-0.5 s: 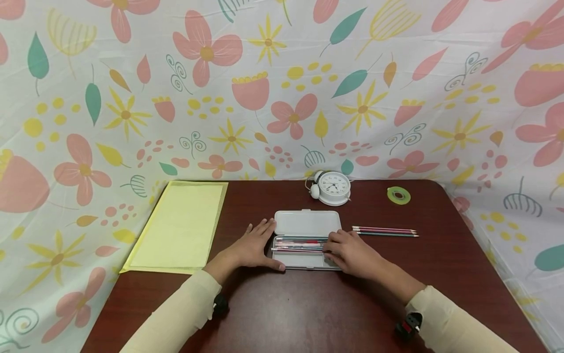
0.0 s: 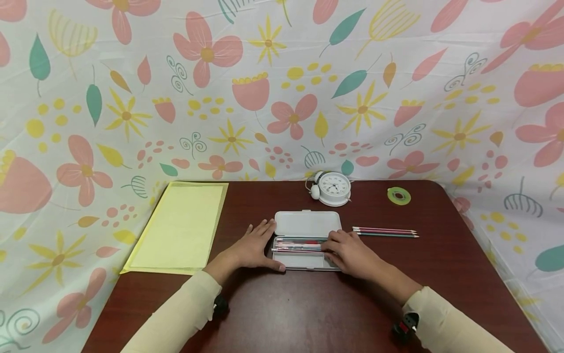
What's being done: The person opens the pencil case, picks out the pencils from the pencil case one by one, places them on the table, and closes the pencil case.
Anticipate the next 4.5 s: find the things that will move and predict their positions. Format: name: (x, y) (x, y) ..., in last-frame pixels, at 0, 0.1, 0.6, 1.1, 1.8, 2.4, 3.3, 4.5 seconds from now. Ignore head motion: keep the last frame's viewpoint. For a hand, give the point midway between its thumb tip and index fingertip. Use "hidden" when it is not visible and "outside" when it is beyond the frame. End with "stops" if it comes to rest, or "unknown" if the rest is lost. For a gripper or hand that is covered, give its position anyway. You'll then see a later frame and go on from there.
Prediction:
pink pencil with white eraser: (306, 251) (306, 251) (307, 251) (308, 250) (308, 249) (308, 248) (307, 248) (323, 234)
right hand: (331, 254) (332, 254) (334, 255) (335, 255) (334, 254) (328, 253) (309, 248) (325, 238)

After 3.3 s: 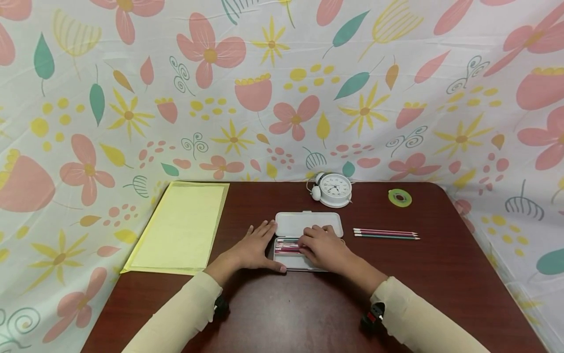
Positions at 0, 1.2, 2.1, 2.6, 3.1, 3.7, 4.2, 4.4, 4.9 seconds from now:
pink pencil with white eraser: (308, 249) (324, 236) (358, 230) (374, 232) (385, 236) stops
right hand: (310, 249) (327, 239) (362, 232) (378, 234) (388, 238) stops

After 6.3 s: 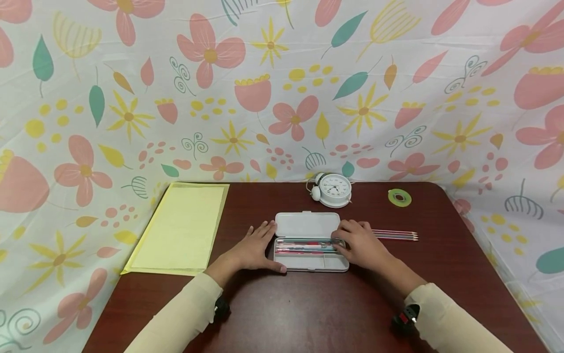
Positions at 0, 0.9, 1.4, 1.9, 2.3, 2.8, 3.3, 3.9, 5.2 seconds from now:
teal pencil with white eraser: (308, 238) (308, 238) (307, 239) (308, 240) (308, 239) (308, 239) (308, 238) (309, 238) (358, 230)
right hand: (342, 245) (339, 242) (340, 240) (337, 241) (326, 240) (313, 240) (307, 240) (310, 239) (361, 232)

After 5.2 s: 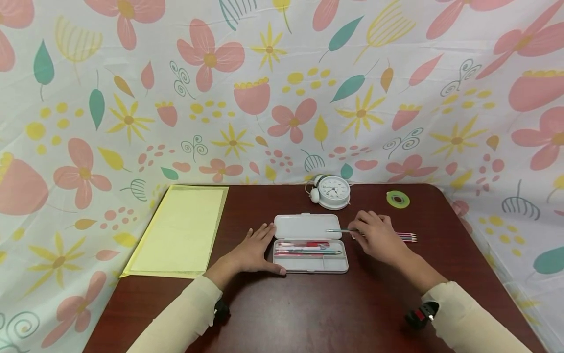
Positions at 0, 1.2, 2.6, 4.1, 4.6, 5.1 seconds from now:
teal pencil with white eraser: (357, 231) (388, 242) stops
right hand: (359, 233) (390, 243) (359, 239) (337, 251) stops

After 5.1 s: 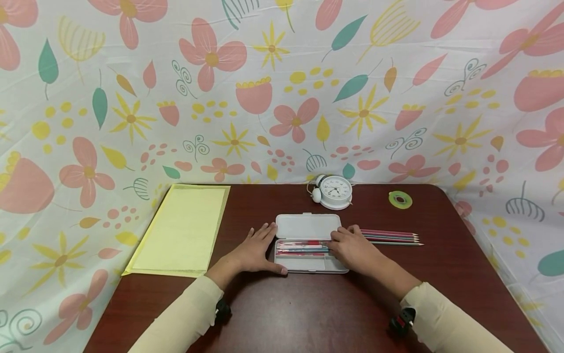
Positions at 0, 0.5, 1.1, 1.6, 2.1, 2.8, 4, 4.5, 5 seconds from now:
teal pencil with white eraser: (310, 252) (310, 251) (310, 251) (309, 250) (309, 248) (309, 247) (339, 225) (365, 228) (390, 243)
right hand: (339, 251) (339, 251) (337, 250) (339, 249) (331, 250) (313, 246) (338, 229) (362, 232) (387, 243)

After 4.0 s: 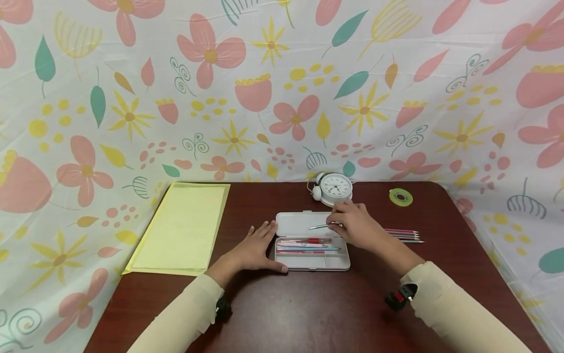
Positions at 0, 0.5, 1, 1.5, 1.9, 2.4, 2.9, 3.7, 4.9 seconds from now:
teal pencil with white eraser: (339, 224) (365, 227) (391, 241) stops
right hand: (338, 227) (362, 230) (388, 241) (391, 244) (390, 244) (367, 239) (341, 248) (340, 247) (320, 247)

